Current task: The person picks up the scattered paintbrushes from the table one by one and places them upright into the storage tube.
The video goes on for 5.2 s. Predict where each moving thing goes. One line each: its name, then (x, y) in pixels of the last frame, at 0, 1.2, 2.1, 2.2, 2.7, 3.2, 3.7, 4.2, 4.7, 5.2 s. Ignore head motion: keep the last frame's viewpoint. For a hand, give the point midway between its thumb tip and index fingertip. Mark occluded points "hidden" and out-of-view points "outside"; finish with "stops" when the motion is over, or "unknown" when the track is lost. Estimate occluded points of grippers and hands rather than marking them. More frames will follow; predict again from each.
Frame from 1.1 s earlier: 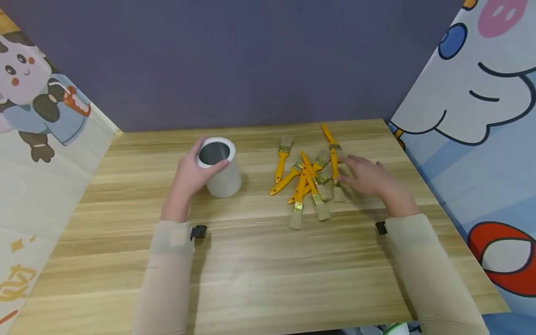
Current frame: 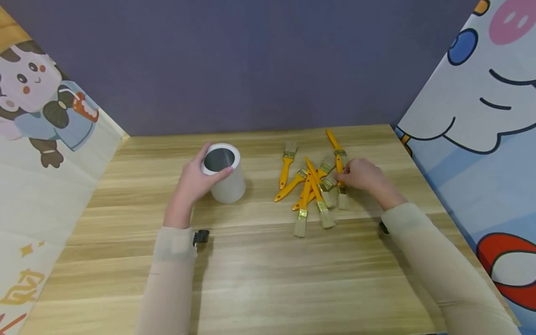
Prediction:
yellow-handled paintbrush: (342, 181) (344, 183) (348, 178) (348, 173) (341, 154) (283, 122) (225, 133) (227, 155) (219, 155) (217, 159)
right hand: (347, 180) (358, 193) (364, 183) (364, 176) (355, 154) (287, 118) (228, 122) (227, 148) (219, 157) (231, 145)

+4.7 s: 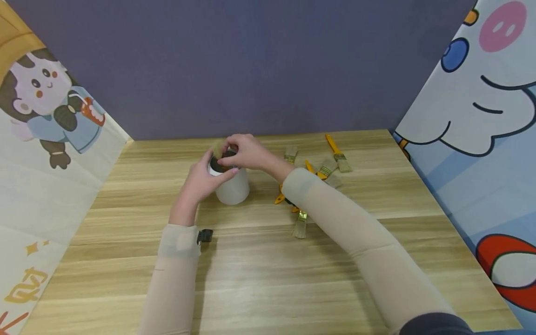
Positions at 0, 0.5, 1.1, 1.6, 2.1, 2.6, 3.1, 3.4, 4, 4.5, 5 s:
yellow-handled paintbrush: (337, 152) (337, 152) (337, 152) (337, 152) (339, 151) (340, 154) (342, 153) (346, 149) (340, 132) (316, 109) (277, 102)
right hand: (221, 158) (233, 147) (300, 128) (337, 144) (341, 154) (351, 157) (355, 157) (357, 149) (351, 130) (329, 105) (285, 93)

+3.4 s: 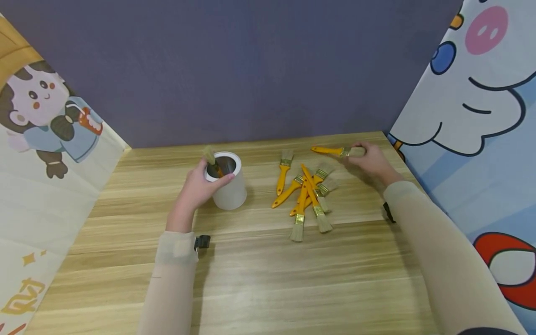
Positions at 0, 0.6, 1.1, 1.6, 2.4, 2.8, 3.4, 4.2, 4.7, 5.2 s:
yellow-handled paintbrush: (339, 152) (332, 135) (306, 113) (267, 107) (228, 151) (225, 159) (223, 159) (215, 171) stops
right hand: (351, 152) (344, 132) (321, 109) (277, 99) (234, 143) (229, 152) (224, 153) (264, 156) (267, 186) (275, 206)

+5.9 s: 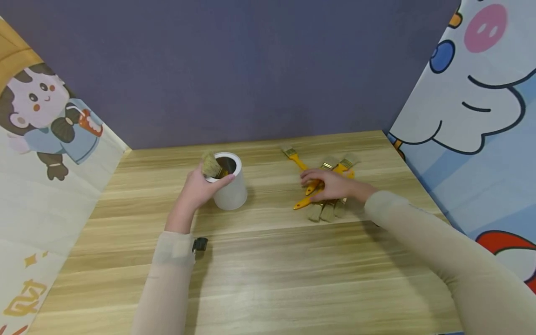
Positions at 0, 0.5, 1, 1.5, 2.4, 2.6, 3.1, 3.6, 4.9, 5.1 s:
yellow-handled paintbrush: (342, 202) (347, 197) (348, 199) (352, 201) (366, 199) (355, 189) (323, 157) (297, 133) (233, 145) (231, 154)
right hand: (308, 192) (331, 180) (344, 200) (348, 208) (357, 195) (353, 181) (331, 150) (304, 122) (236, 134) (232, 144)

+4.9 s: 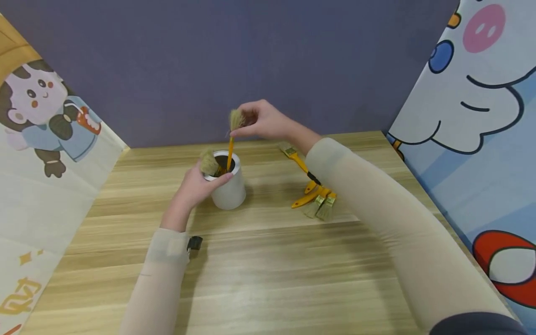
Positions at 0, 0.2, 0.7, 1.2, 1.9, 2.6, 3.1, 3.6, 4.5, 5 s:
yellow-handled paintbrush: (322, 196) (322, 196) (322, 196) (322, 196) (322, 196) (322, 196) (322, 196) (321, 199) (326, 191) (323, 167)
yellow-handled paintbrush: (232, 142) (230, 151) (227, 159) (225, 155) (232, 163) stops
right hand: (235, 132) (231, 142) (225, 159) (222, 154) (246, 136) (300, 166) (314, 195) (319, 204) (322, 194) (320, 159)

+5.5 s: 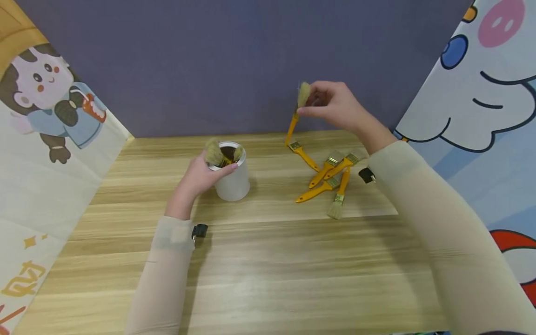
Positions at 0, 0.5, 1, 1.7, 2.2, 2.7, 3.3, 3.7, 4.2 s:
yellow-handled paintbrush: (296, 114) (263, 100) (231, 122) (226, 152) (221, 153) stops
right hand: (304, 109) (268, 92) (233, 111) (222, 141) (228, 134) (261, 127) (304, 161) (324, 184) (339, 198)

